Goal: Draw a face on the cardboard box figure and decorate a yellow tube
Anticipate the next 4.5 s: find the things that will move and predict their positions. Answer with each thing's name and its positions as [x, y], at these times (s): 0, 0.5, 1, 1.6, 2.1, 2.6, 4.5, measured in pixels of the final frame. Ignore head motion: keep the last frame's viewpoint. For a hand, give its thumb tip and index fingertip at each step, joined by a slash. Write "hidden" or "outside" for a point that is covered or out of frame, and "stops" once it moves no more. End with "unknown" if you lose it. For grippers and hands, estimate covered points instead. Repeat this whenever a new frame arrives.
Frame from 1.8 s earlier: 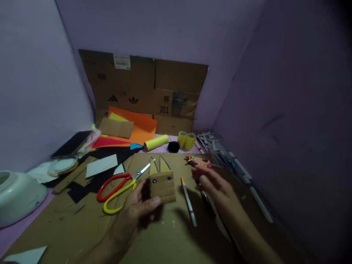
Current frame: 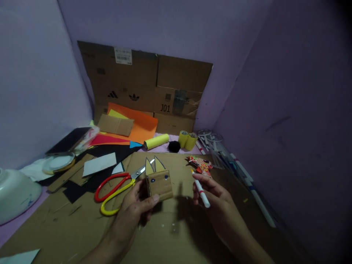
cardboard box figure with yellow ears: [159, 185] [161, 189] [171, 189] stops
white marker with yellow tip: [201, 192] [232, 178] [248, 185] [219, 203] [219, 216] [218, 231] hidden
white cap of yellow marker: hidden hidden hidden hidden [157, 208] [164, 217] hidden
left hand: [160, 194]/[155, 181] [163, 199]/[152, 180] [153, 195]/[150, 174] [142, 207]/[144, 209] [160, 204]/[155, 204] [168, 216]/[165, 218] [147, 196]/[148, 192]
right hand: [195, 189]/[193, 178] [222, 174]/[227, 168] [227, 177]/[230, 172] [206, 200]/[203, 200] unknown

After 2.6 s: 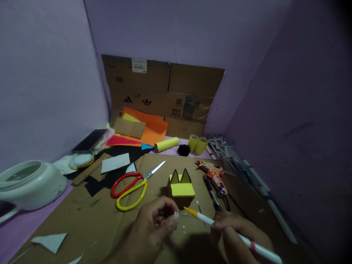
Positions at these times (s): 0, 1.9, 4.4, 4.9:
white marker with red tip: [211, 153] [211, 153] [211, 153] [206, 146]
left hand: [180, 215]/[177, 217] [160, 195]/[160, 191] [216, 141]/[213, 133] [213, 138]/[217, 133]
right hand: [227, 225]/[217, 229] [258, 185]/[237, 169] [236, 151]/[229, 151] [205, 147]/[206, 144]

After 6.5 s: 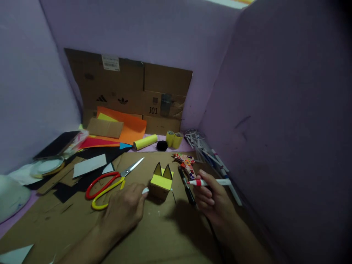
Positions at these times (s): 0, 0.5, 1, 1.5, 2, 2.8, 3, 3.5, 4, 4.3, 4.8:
cardboard box figure with yellow ears: [161, 185] [161, 185] [163, 184] [165, 192] stops
white marker with red tip: [210, 183] [213, 183] [176, 184] [178, 179] [193, 171] [185, 197] [186, 198] [184, 198] stops
left hand: [143, 190]/[144, 193] [149, 190]/[147, 168] [158, 188]/[156, 166] [159, 202]/[156, 175] [160, 201]/[151, 174] [162, 202]/[151, 175] stops
right hand: [201, 171]/[199, 181] [202, 170]/[193, 175] [164, 192]/[173, 168] [167, 180]/[171, 173] [192, 166]/[183, 166] [172, 194]/[173, 199] [173, 193]/[174, 199] [173, 193]/[172, 197] stops

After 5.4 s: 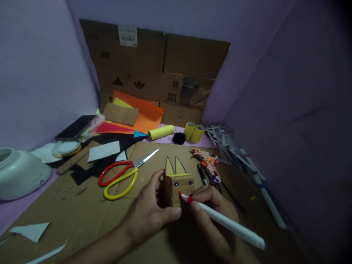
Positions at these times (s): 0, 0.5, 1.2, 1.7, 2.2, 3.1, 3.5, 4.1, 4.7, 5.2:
white marker with red tip: [221, 219] [221, 219] [224, 219] [222, 220] [238, 212] [232, 208] stops
left hand: [182, 209]/[166, 171] [181, 209]/[166, 170] [181, 210]/[166, 171] [181, 209]/[165, 171] [179, 203]/[163, 169] stops
right hand: [192, 200]/[193, 206] [192, 200]/[192, 206] [194, 201]/[195, 206] [193, 201]/[193, 206] [203, 192]/[204, 201] [198, 192]/[200, 200] stops

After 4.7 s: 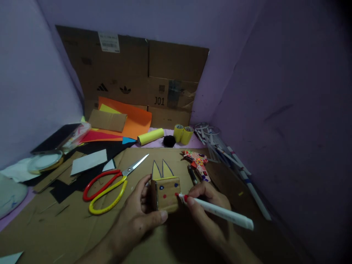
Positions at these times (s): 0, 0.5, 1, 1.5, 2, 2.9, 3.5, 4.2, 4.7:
cardboard box figure with yellow ears: [166, 193] [166, 194] [166, 193] [143, 167] [145, 170] [149, 175] [152, 177] stops
white marker with red tip: [215, 210] [215, 211] [221, 211] [212, 203] [186, 234] [176, 217] stops
floral patterned glue gun: [196, 163] [196, 163] [196, 163] [196, 163] [196, 163] [195, 160] [208, 154] [193, 174] [189, 175]
left hand: [168, 209]/[151, 176] [167, 209]/[150, 176] [167, 207]/[151, 175] [147, 179]/[136, 160] [148, 180]/[135, 159] [151, 183]/[138, 163] [153, 187]/[139, 165] [154, 190]/[137, 165] [155, 191]/[138, 165]
right hand: [187, 195]/[189, 205] [187, 196]/[189, 206] [192, 193]/[194, 203] [192, 190]/[186, 187] [188, 236]/[178, 230] [198, 168]/[204, 174] [201, 165]/[202, 159] [199, 188]/[188, 172] [196, 190]/[184, 175]

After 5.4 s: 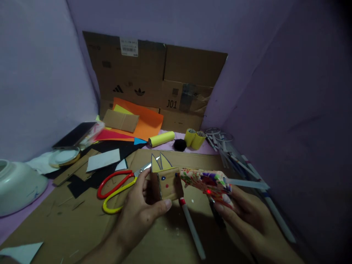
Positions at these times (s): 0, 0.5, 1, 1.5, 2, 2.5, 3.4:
floral patterned glue gun: [209, 184] [209, 184] [208, 184] [212, 168] [209, 174] [207, 177] [207, 177]
right hand: [216, 201]/[203, 187] [216, 202]/[205, 197] [216, 202]/[204, 193] [213, 173]/[211, 175] [214, 198]/[202, 191] [192, 242]/[176, 218] [201, 217]/[184, 210]

